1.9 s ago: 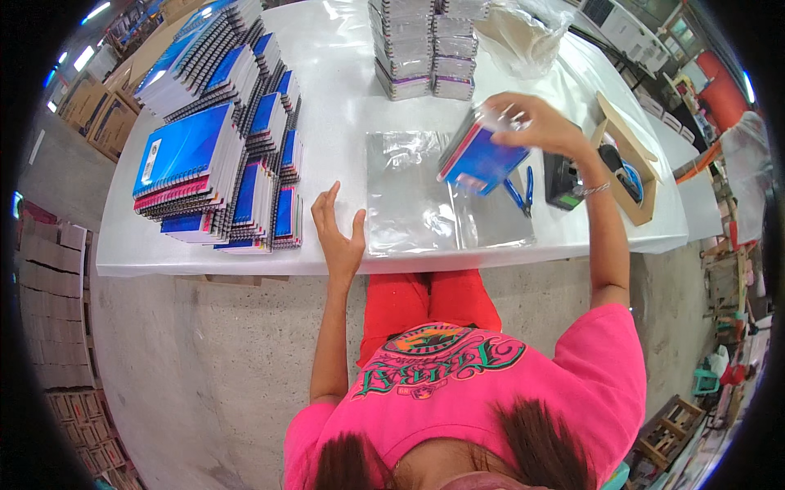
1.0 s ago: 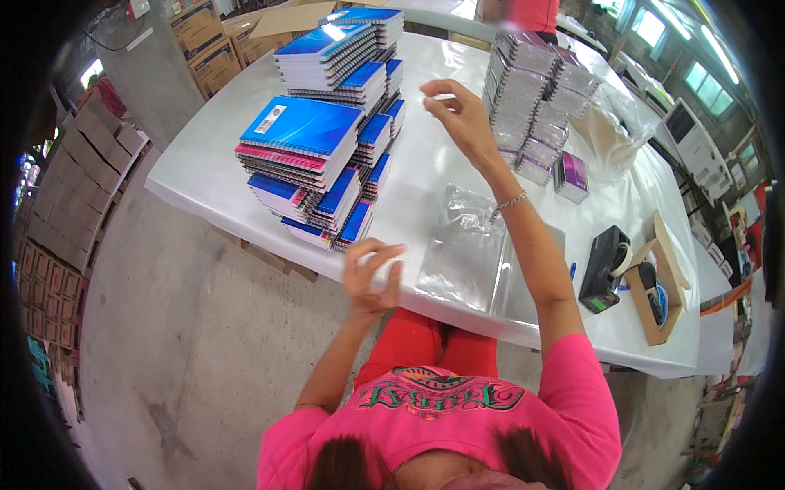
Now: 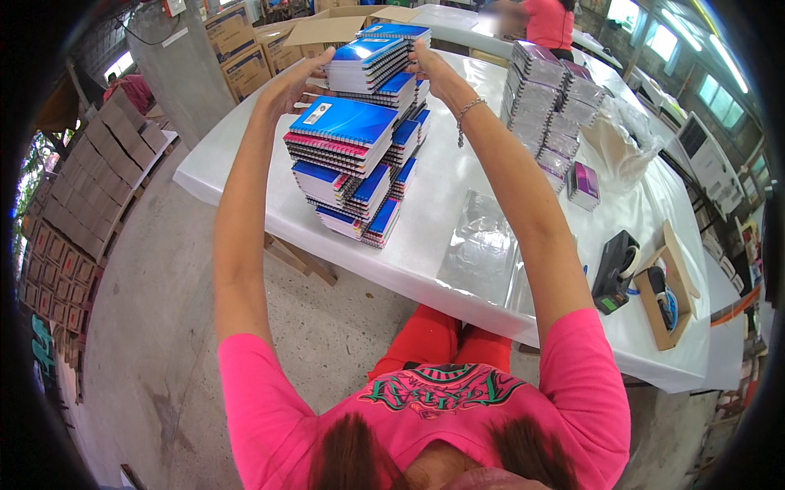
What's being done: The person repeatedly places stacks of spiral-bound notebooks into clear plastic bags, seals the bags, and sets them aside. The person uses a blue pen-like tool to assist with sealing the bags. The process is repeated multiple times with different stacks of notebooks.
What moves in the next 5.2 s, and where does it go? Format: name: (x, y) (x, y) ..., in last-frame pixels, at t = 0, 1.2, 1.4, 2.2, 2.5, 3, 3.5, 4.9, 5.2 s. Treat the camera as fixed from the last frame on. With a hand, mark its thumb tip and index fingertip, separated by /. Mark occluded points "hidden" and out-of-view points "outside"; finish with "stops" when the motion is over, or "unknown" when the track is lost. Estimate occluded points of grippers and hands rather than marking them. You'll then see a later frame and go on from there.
stack of blue spiral notebooks: (368, 64) (538, 247) (522, 252) stops
left hand: (334, 51)/(320, 77) (507, 271)/(507, 226) (504, 272)/(504, 228) (507, 273)/(501, 230) (512, 267)/(501, 228) (518, 249)/(506, 246) (515, 245)/(502, 246) (563, 306)/(563, 303) (564, 303)/(562, 302)
right hand: (415, 33)/(404, 51) (542, 267)/(564, 217) (525, 276)/(540, 235) (515, 279)/(533, 242) (519, 273)/(540, 241) (527, 256)/(523, 249) (530, 254)/(519, 257) (576, 283)/(585, 277) (575, 284)/(583, 278)

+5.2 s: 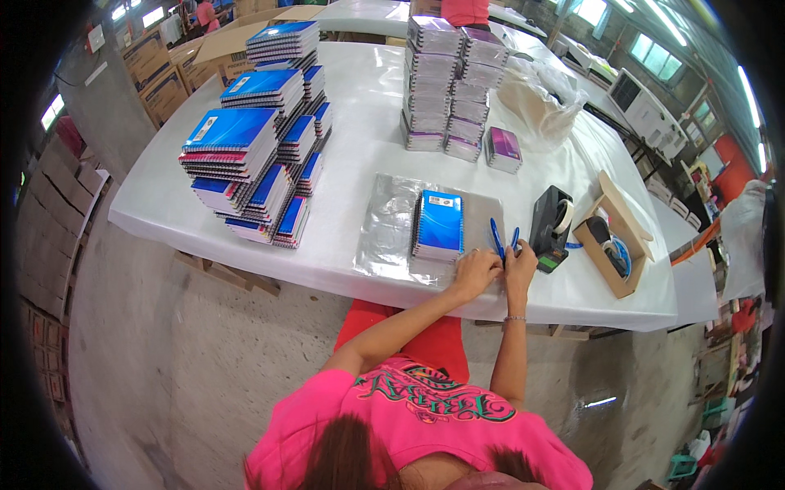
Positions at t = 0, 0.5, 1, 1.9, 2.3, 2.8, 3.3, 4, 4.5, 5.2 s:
blue-handled cutting pliers: (505, 243) (512, 239) (516, 242) (530, 232) (520, 236) (504, 247) stops
left hand: (500, 271)/(497, 269) (500, 268)/(498, 266) (503, 277)/(498, 274) (489, 262)/(493, 262) (484, 255)/(485, 251) (490, 253)/(490, 243) (498, 256)/(496, 241) (501, 277)/(496, 258) (470, 278)/(485, 284) (377, 232)/(352, 236)
right hand: (510, 249)/(518, 242) (513, 247)/(523, 238) (519, 247)/(530, 237) (530, 240)/(542, 231) (523, 243)/(533, 236) (504, 244)/(514, 237) (494, 229)/(495, 223) (492, 249)/(500, 229) (499, 259)/(501, 244) (494, 249)/(507, 231)

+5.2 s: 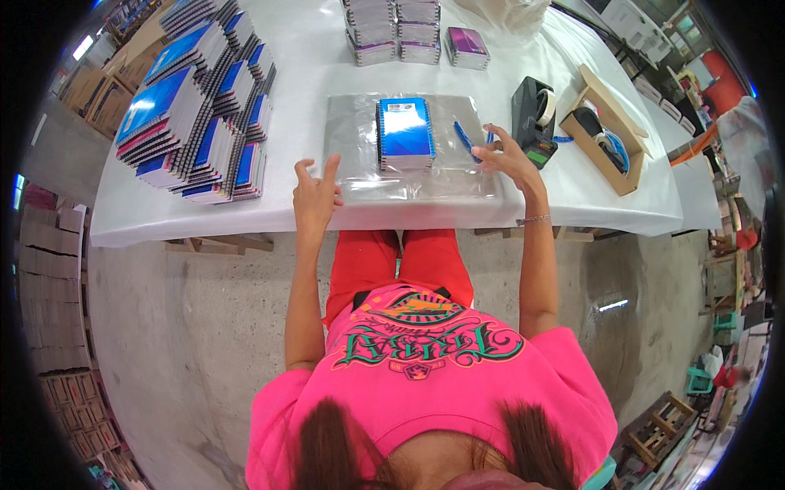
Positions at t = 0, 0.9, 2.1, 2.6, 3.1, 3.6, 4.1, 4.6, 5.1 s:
left hand: (337, 156)/(316, 168) (354, 158)/(331, 138) (377, 101)/(365, 109) (382, 105)/(374, 107) (391, 113)/(383, 108) (397, 120)/(388, 110) (390, 114)/(384, 120) (380, 137)/(387, 122) (389, 146)/(392, 116)
right hand: (473, 150)/(485, 130) (465, 129)/(470, 112) (432, 111)/(440, 120) (422, 112)/(429, 122) (412, 119)/(416, 123) (409, 121)/(413, 123) (406, 123)/(412, 120) (409, 124)/(414, 119) (412, 122)/(419, 118)

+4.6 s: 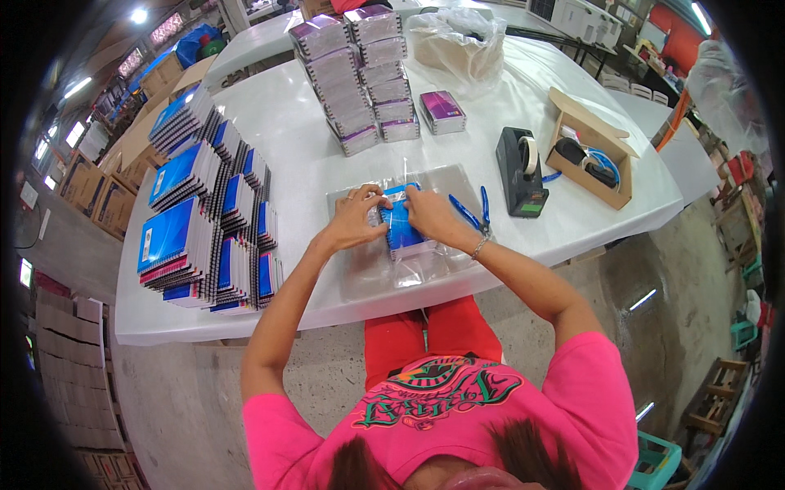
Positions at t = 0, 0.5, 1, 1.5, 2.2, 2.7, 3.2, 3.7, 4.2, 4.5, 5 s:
left hand: (384, 226)/(387, 210) (393, 233)/(390, 203) (409, 238)/(400, 196) (420, 242)/(406, 192) (420, 238)/(406, 189) (406, 225)/(399, 201) stops
right hand: (407, 206)/(411, 199) (409, 204)/(415, 197) (416, 200)/(417, 202) (414, 201)/(417, 198) (421, 227)/(409, 200) (410, 231)/(401, 194) (552, 176)/(555, 180) (549, 182)/(547, 186) (555, 215)/(559, 220) (435, 199)/(443, 204) (402, 213)/(416, 211)

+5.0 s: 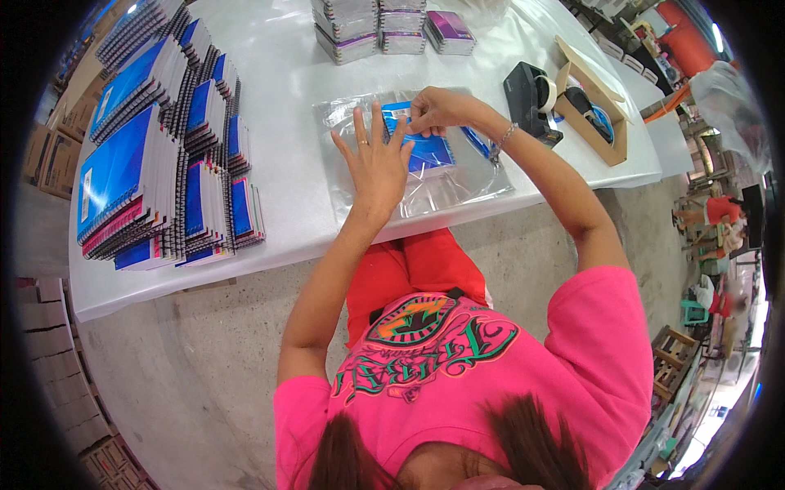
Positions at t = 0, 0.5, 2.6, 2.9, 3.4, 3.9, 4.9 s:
stack of blue spiral notebooks: (418, 140) (418, 137) (412, 154) (405, 150) (396, 145) (414, 147) (425, 146)
clear plastic wrapping bag: (421, 151) (419, 147) (415, 157) (407, 153) (398, 149) (416, 152) (425, 157)
left hand: (409, 147)/(402, 118) (395, 118)/(366, 116) (392, 110)/(383, 107) (391, 112)/(384, 108) (375, 100)/(370, 84) (398, 112)/(396, 101) (413, 137)/(414, 130)
right hand: (406, 132)/(422, 131) (424, 114)/(433, 115) (411, 121)/(407, 102) (400, 115)/(398, 78) (409, 107)/(397, 96) (425, 126)/(410, 107) (549, 118)/(546, 124)

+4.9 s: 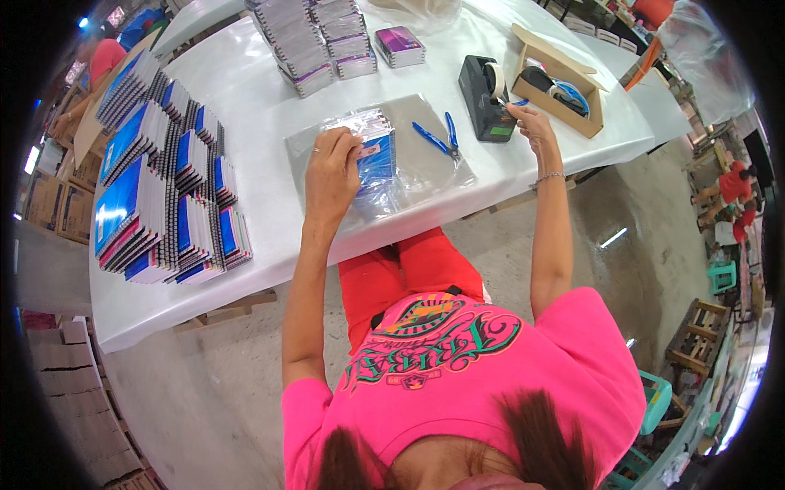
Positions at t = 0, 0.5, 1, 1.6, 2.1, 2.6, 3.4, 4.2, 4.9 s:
stack of blue spiral notebooks: (369, 154) (372, 150) (368, 153) (368, 157) (370, 153) (372, 132) (361, 162) (361, 161) (360, 153)
clear plastic wrapping bag: (372, 164) (373, 160) (370, 164) (372, 167) (373, 164) (378, 137) (362, 165) (362, 166) (361, 160)
left hand: (357, 149)/(356, 142) (359, 147)/(357, 140) (358, 151)/(357, 150) (360, 157)/(359, 136) (361, 167)/(363, 126) (376, 134)/(336, 82) (343, 162)/(335, 131) (286, 80)/(276, 58) (358, 157)/(321, 128)
right hand: (508, 104)/(508, 111) (518, 139)/(519, 144) (386, 132)/(390, 143) (368, 138)/(377, 150) (370, 154)/(394, 164) (366, 195)/(356, 188) (387, 139)/(373, 114) (377, 74)/(370, 67) (368, 175)/(370, 128)

